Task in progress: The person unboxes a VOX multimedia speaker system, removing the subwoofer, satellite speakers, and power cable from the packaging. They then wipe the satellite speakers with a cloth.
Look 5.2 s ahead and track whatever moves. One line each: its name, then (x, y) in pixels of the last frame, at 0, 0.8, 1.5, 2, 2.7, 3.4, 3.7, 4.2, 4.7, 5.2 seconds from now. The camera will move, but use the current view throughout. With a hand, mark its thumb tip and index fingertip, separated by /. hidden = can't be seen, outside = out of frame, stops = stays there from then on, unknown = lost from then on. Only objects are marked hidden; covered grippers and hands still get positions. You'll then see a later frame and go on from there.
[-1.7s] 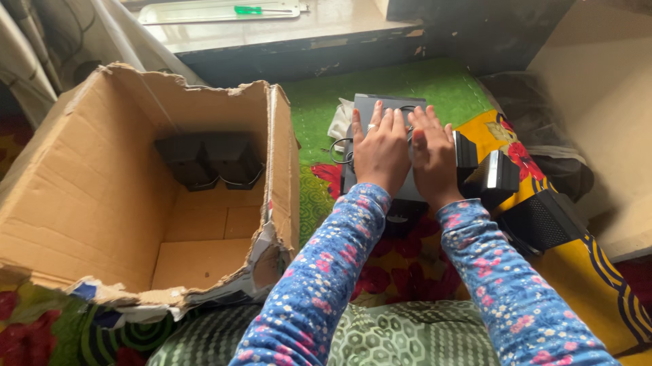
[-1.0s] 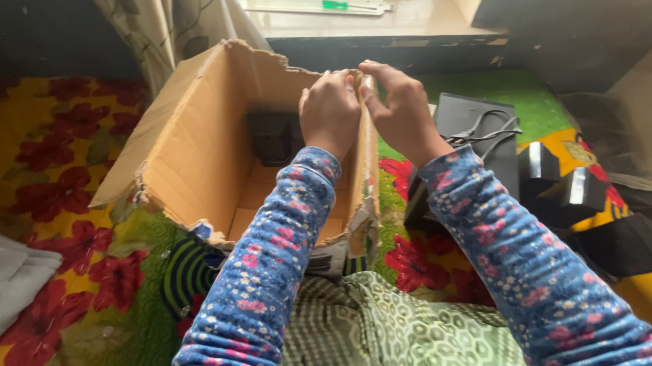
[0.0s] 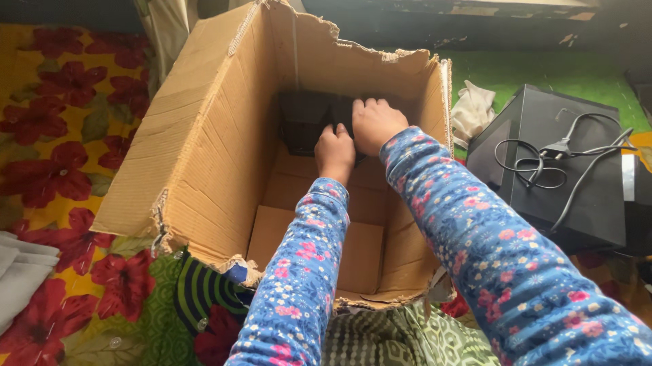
black satellite speaker: (351, 124) (354, 138) (382, 97) (527, 81) outside outside outside (632, 249) outside outside
left hand: (340, 123)/(331, 126) (319, 120)/(326, 132) (317, 90)/(329, 98) (399, 63)/(399, 67) outside outside/(647, 232) (616, 209)/(603, 225) (597, 216)/(575, 214) (627, 213)/(629, 231) outside
right hand: (357, 127)/(363, 109) (341, 129)/(369, 110) (379, 81)/(420, 57) (544, 53)/outside outside outside outside (634, 267)/outside outside outside

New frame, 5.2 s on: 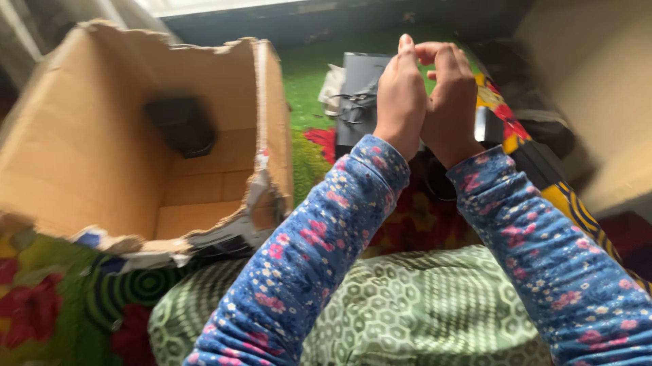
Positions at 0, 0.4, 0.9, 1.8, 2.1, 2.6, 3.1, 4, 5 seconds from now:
black satellite speaker: (181, 125) (181, 125) (181, 125) (180, 118) (184, 121) (150, 92) (142, 32) (389, 1) (429, 72)
left hand: (402, 42)/(430, 56) (238, 23)/(275, 36) (140, 79)/(174, 86) (169, 103)/(171, 121) (168, 108)/(171, 129) (150, 71)/(142, 98) (161, 15)/(137, 40) outside (407, 61)/(379, 64)
right hand: (407, 67)/(416, 52) (255, 34)/(262, 16) (186, 104)/(187, 67) (198, 128)/(198, 112) (196, 130)/(198, 119) (181, 111)/(182, 86) (190, 75)/(179, 25) (379, 32)/outside (414, 91)/(446, 36)

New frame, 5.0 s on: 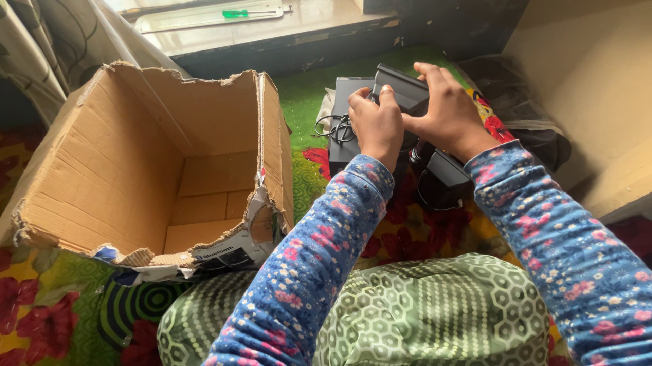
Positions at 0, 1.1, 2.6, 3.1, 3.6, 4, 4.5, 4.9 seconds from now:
VOX cardboard box: (158, 173) (158, 173) (146, 190) (113, 206) (115, 209) (103, 214) (133, 201) (99, 213)
black satellite speaker: (401, 97) outside stops
left hand: (385, 87)/(363, 90) (226, 117)/(209, 113) (232, 107)/(224, 104) (131, 122)/(183, 112) (152, 165)/(175, 163) (103, 138)/(109, 128) outside outside
right hand: (393, 112)/(418, 64) (259, 133)/(275, 123) (301, 59)/(297, 84) (213, 97)/(216, 103) (190, 173)/(205, 155) (156, 183)/(168, 155) (42, 225)/(36, 178) outside

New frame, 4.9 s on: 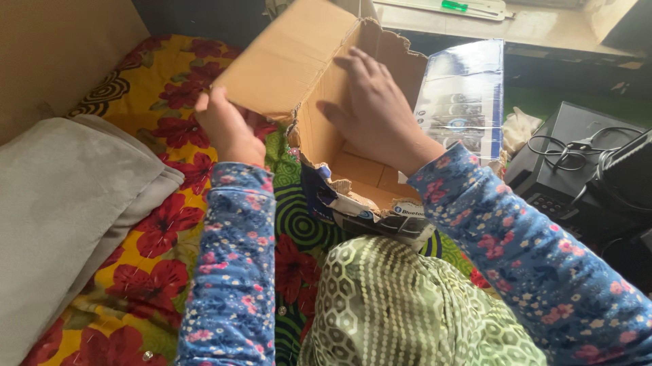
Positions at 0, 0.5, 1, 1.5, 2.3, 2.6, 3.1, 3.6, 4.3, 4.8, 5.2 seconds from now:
VOX cardboard box: (372, 132) (386, 135) (389, 138) (393, 137) (260, 124) (238, 161) (217, 167) (228, 156) stops
left hand: (219, 84)/(229, 82) (342, 64)/(347, 68) (339, 104)/(330, 89) (321, 114)/(325, 100) (104, 141)/(101, 122) (79, 189)/(78, 175) (89, 198)/(78, 188) (258, 112)/(257, 99) (468, 117)/(466, 103) (458, 115)/(453, 105) (460, 114)/(454, 105)
right hand: (321, 104)/(342, 55) (419, 74)/(430, 28) (450, 120)/(479, 80) (471, 139)/(492, 97) (305, 114)/(302, 68) (268, 145)/(260, 103) (252, 149)/(259, 110) (373, 104)/(386, 76) (494, 125)/(513, 110) (474, 128)/(491, 123) (477, 137)/(491, 137)

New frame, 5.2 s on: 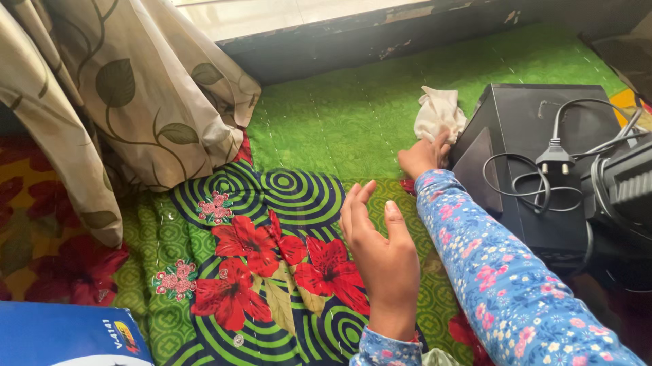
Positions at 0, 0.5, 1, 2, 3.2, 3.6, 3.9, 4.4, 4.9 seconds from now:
black satellite speaker: (627, 188) (627, 188) (627, 188) (627, 188) (627, 188) (627, 188) outside (618, 140) (443, 260)
white cloth: (439, 115) (415, 145) (409, 180) (365, 187) (455, 182) outside outside outside (539, 287)
left hand: (389, 204)/(372, 185) (376, 209)/(357, 193) (375, 204)/(355, 194) (380, 205)/(348, 182) (444, 226)/(437, 189) (633, 290)/(578, 220) outside outside (469, 294)/(433, 247)
right hand: (404, 153)/(419, 145) (395, 174)/(395, 173) (369, 207)/(365, 203) (389, 194)/(373, 177) (485, 228)/(471, 179) outside outside outside (596, 347)/(589, 290)

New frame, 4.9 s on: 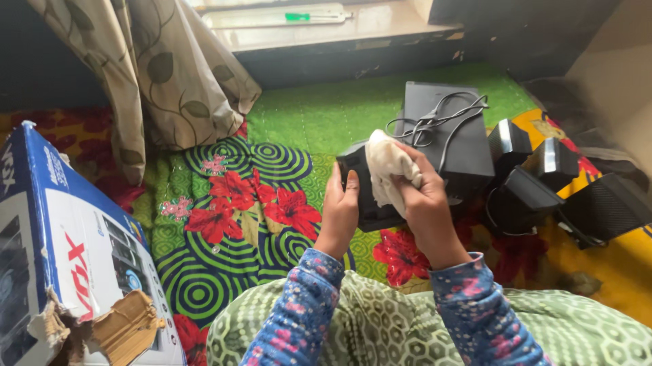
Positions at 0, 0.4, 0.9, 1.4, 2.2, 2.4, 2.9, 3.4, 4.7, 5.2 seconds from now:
black satellite speaker: (365, 188) (355, 192) (344, 185) (336, 194) (343, 194) (343, 195) (344, 199) (345, 200) (337, 182) (340, 182)
white cloth: (389, 168) (383, 182) (382, 175) (371, 223) (368, 230) (368, 232) (366, 226) (373, 222) (368, 223) (359, 224)
left hand: (353, 171)/(344, 157) (326, 174)/(350, 174) (304, 175)/(327, 173) (299, 186)/(320, 184) (348, 202)/(346, 190) (346, 205)/(347, 195) (335, 200)/(337, 197) (333, 202)/(339, 197) (317, 170)/(312, 164) (321, 175)/(313, 174)
right hand: (393, 173)/(389, 144) (390, 186)/(387, 158) (388, 191)/(383, 167) (365, 219)/(367, 187) (358, 208)/(361, 196) (356, 208)/(358, 196) (363, 208)/(355, 199) (382, 215)/(383, 214) (375, 200)/(372, 198) (347, 206)/(364, 179)

